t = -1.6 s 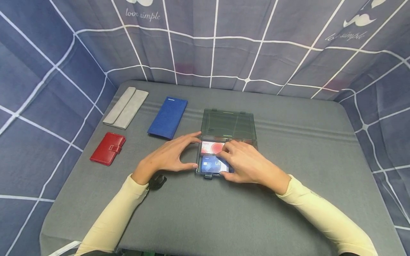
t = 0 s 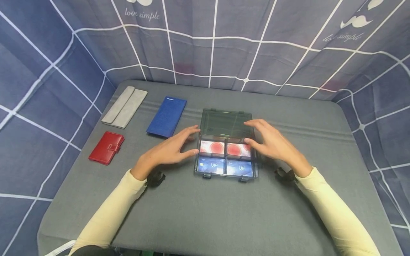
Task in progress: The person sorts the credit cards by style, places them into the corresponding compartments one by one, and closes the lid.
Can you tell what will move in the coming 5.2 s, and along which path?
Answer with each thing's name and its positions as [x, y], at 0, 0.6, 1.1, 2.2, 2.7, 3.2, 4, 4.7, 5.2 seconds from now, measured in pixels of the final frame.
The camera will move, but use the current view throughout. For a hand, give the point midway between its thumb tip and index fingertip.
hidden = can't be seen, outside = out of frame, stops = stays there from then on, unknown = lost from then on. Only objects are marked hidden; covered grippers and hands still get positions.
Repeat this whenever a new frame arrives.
translucent gray card box with hinged lid: [226, 144] [226, 143] [227, 139] [227, 156] stops
left hand: [198, 141] [198, 115] [192, 106] [201, 165] [200, 175] [202, 169] [205, 169] stops
right hand: [245, 133] [254, 121] [263, 114] [257, 169] [253, 175] [251, 173] [251, 173] [249, 172] [247, 172]

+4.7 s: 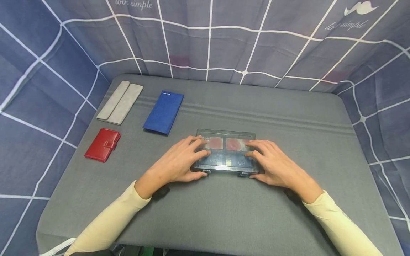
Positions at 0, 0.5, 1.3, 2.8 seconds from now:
right hand: [248, 168] [246, 168] [241, 168] [239, 170]

